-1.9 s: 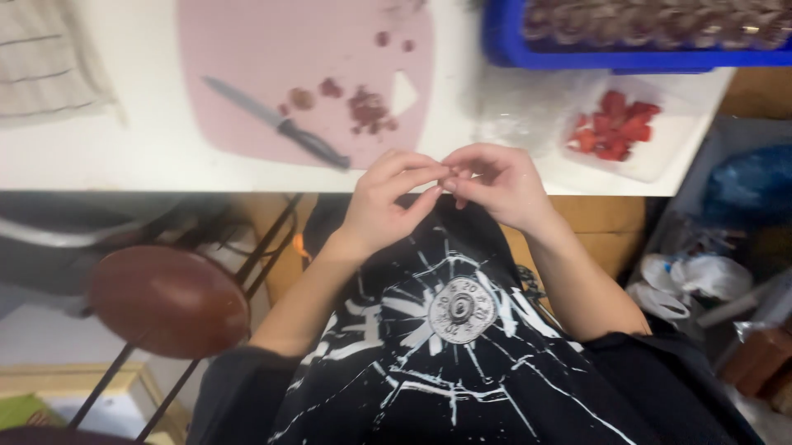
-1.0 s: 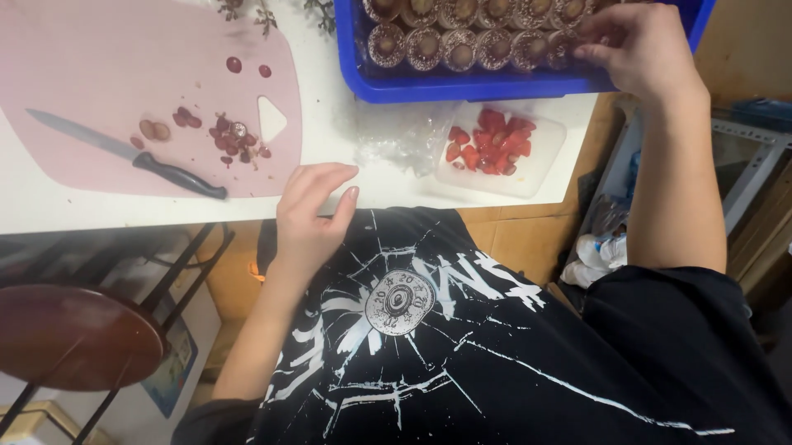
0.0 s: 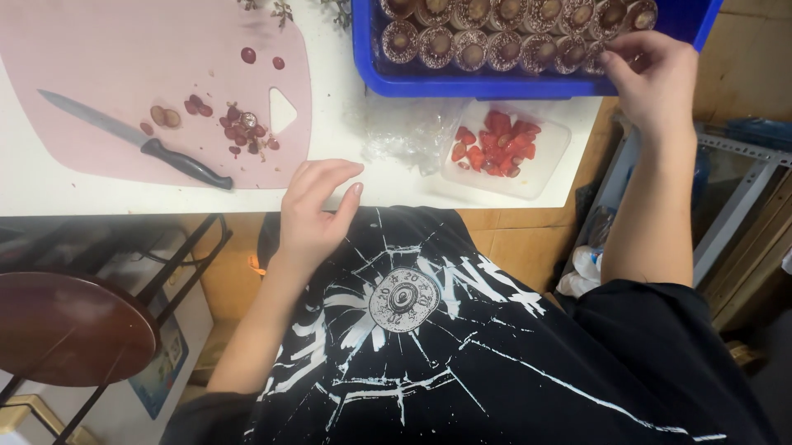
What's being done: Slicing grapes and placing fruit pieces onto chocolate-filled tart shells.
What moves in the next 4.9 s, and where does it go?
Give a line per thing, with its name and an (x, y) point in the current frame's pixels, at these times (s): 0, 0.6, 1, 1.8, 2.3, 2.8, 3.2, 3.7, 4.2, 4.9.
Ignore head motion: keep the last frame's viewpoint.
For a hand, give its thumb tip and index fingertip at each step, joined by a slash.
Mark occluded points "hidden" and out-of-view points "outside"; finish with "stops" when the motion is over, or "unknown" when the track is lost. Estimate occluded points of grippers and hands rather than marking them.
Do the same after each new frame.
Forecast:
thin grape slice: (599, 56) (564, 55) hidden hidden hidden hidden hidden hidden hidden hidden
thin grape slice: (172, 119) (172, 119) (172, 119) (206, 143) (251, 179) (246, 179) (239, 175) (226, 170) stops
left hand: (357, 185)/(357, 169) (351, 190)/(351, 174) (198, 157)/(187, 144) (207, 155)/(197, 132) (249, 194)/(241, 163) (235, 189)/(232, 160) (236, 190)/(229, 168) (222, 182)/(215, 162) (228, 185)/(216, 167) (221, 184)/(214, 170)
right hand: (613, 63)/(614, 53) (571, 61)/(583, 42) (611, 77)/(609, 67) (324, 169)/(325, 161) (268, 180)/(267, 171) (261, 180)/(262, 173) (254, 177)/(251, 176) (264, 170)/(268, 171) (242, 175)/(242, 173) (237, 171)/(244, 170)

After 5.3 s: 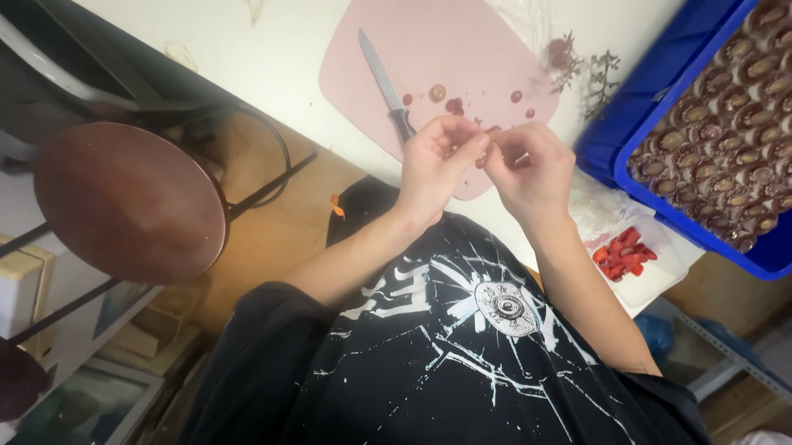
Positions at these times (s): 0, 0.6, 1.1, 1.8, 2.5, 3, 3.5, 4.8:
black-handled serrated knife: (395, 106) (395, 106) (395, 106) (376, 53) outside outside outside outside
thin grape slice: (491, 133) (498, 137) (439, 88) (419, 84) (622, 174) (738, 284) (734, 279) (703, 254)
left hand: (481, 141)/(478, 133) (484, 140)/(481, 131) (423, 93)/(425, 81) (410, 93)/(405, 77) (609, 179)/(618, 152) (719, 297)/(732, 269) (711, 293)/(724, 263) (680, 262)/(702, 230)
right hand: (488, 141)/(495, 141) (495, 147)/(503, 150) (452, 152)/(453, 137) (416, 117)/(419, 112) (650, 343)/(677, 300) (655, 381)/(691, 347) (663, 379)/(700, 346) (650, 360)/(687, 339)

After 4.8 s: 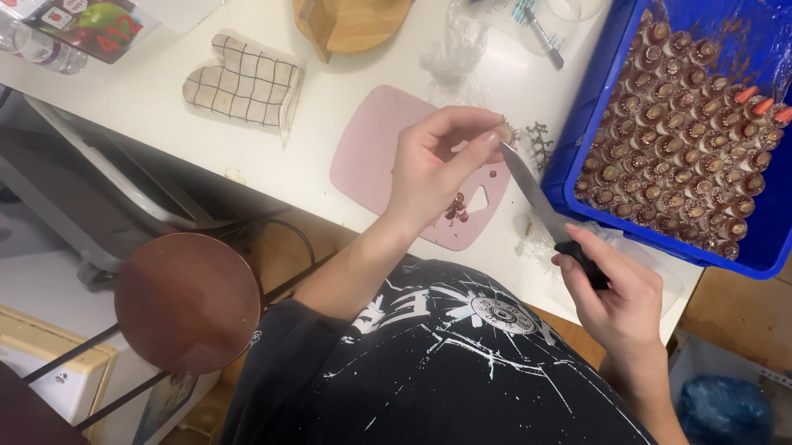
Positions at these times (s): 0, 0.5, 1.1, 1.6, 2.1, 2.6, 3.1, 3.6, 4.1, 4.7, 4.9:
black-handled serrated knife: (557, 230) (563, 218) (527, 218) (497, 219) (510, 213) (503, 212) (503, 213) (501, 212) (495, 218) (500, 213) (515, 205)
thin grape slice: (502, 132) (481, 131) (471, 126) (446, 121) (469, 131) (461, 132) (459, 135) (464, 135) (467, 140) (461, 135) (451, 135)
left hand: (490, 139)/(498, 121) (473, 136)/(475, 121) (464, 132)/(466, 111) (440, 131)/(440, 111) (458, 144)/(453, 127) (443, 139)/(446, 131) (444, 140)/(450, 128) (451, 143)/(455, 132) (451, 147)/(456, 134) (448, 143)/(451, 133) (439, 138)/(445, 127)
right hand: (564, 259)/(573, 227) (570, 251)/(581, 218) (544, 252)/(547, 219) (510, 241)/(510, 230) (533, 244)/(533, 226) (530, 242)/(532, 224) (532, 242)/(533, 226) (529, 242)/(528, 228) (529, 254)/(517, 240) (532, 247)/(528, 231) (542, 240)/(538, 225)

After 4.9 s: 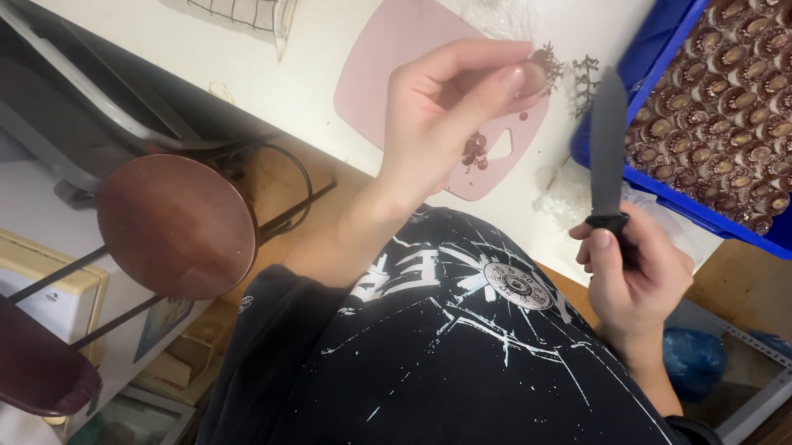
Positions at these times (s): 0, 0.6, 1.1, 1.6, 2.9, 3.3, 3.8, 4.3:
black-handled serrated knife: (606, 195) (510, 184) (596, 180) (595, 137) (604, 145) (617, 143) (577, 150) (523, 163)
thin grape slice: (530, 79) (490, 70) (517, 90) (563, 160) (550, 172) (557, 172) (528, 167) (523, 150)
left hand: (512, 82)/(524, 67) (468, 75)/(469, 41) (494, 98)/(494, 59) (545, 171)/(561, 144) (539, 170)/(539, 162) (476, 96)/(481, 72) (523, 159)/(529, 155) (514, 144)/(516, 138)
right hand: (598, 226)/(596, 207) (515, 202)/(512, 194) (576, 215)/(577, 201) (575, 178)/(575, 157) (553, 182)/(583, 165) (565, 182)/(593, 158) (541, 176)/(564, 157) (519, 192)/(539, 172)

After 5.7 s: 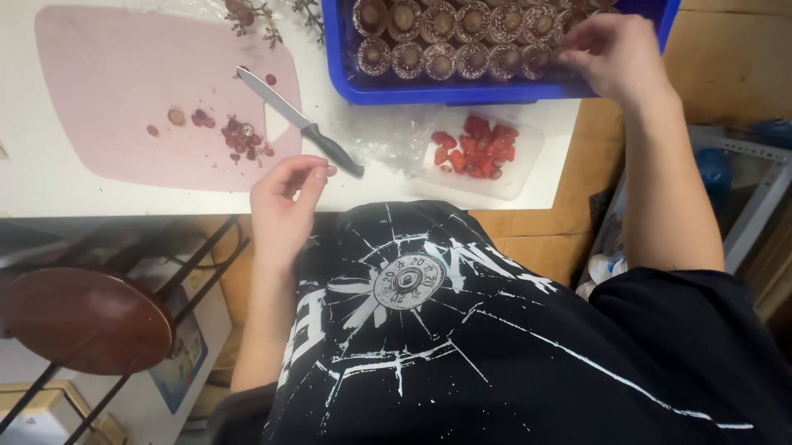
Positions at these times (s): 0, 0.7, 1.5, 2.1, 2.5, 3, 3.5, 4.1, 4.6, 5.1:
thin grape slice: (177, 117) (177, 117) (177, 117) (206, 128) (213, 160) (322, 209) (316, 209) (308, 207) (250, 217) (267, 247)
left hand: (320, 170)/(322, 164) (326, 164)/(327, 156) (233, 172)/(248, 179) (214, 119)/(205, 112) (230, 157)/(228, 150) (330, 211)/(325, 199) (322, 215)/(322, 194) (311, 217)/(296, 184) (270, 212)/(258, 187) (290, 252)/(266, 228)
right hand: (564, 62)/(572, 48) (585, 63)/(589, 54) (560, 82)/(572, 77) (430, 179)/(434, 167) (392, 185)/(390, 176) (359, 195)/(359, 180) (358, 190)/(357, 178) (349, 185)/(343, 174) (330, 179)/(322, 169) (312, 220)/(300, 207)

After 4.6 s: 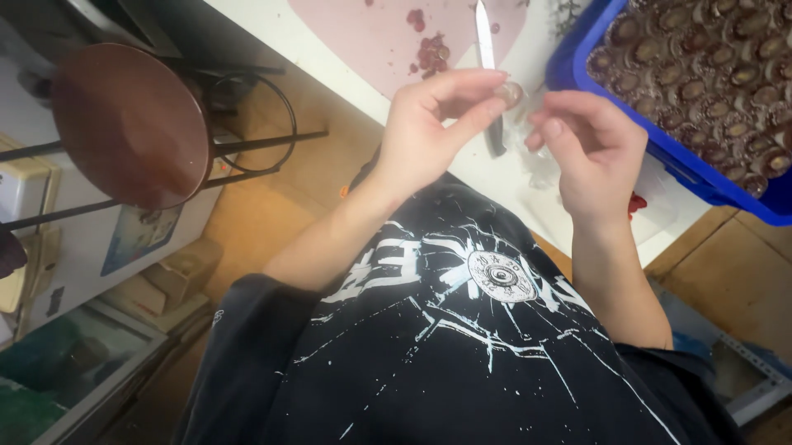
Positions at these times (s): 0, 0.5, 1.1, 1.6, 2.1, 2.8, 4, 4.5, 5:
black-handled serrated knife: (488, 67) (488, 67) (534, 103) (566, 190) (559, 183) (554, 182) (573, 174) (556, 176) (553, 177)
thin grape slice: (509, 94) (529, 128) (505, 77) (488, 57) (497, 61) (498, 63) (486, 51) stops
left hand: (497, 107)/(506, 77) (515, 151)/(524, 113) (486, 88)/(507, 48) (475, 66)/(490, 37) (473, 68)/(492, 48) (475, 73)/(488, 54) (464, 60)/(477, 42) (471, 66)/(484, 52) (469, 68)/(482, 54)
right hand: (547, 121)/(547, 107) (541, 139)/(549, 119) (528, 142)/(543, 111) (576, 217)/(581, 186) (565, 213)/(584, 179) (562, 213)/(578, 179) (574, 197)/(571, 194) (564, 198)/(573, 182) (560, 199)/(565, 186)

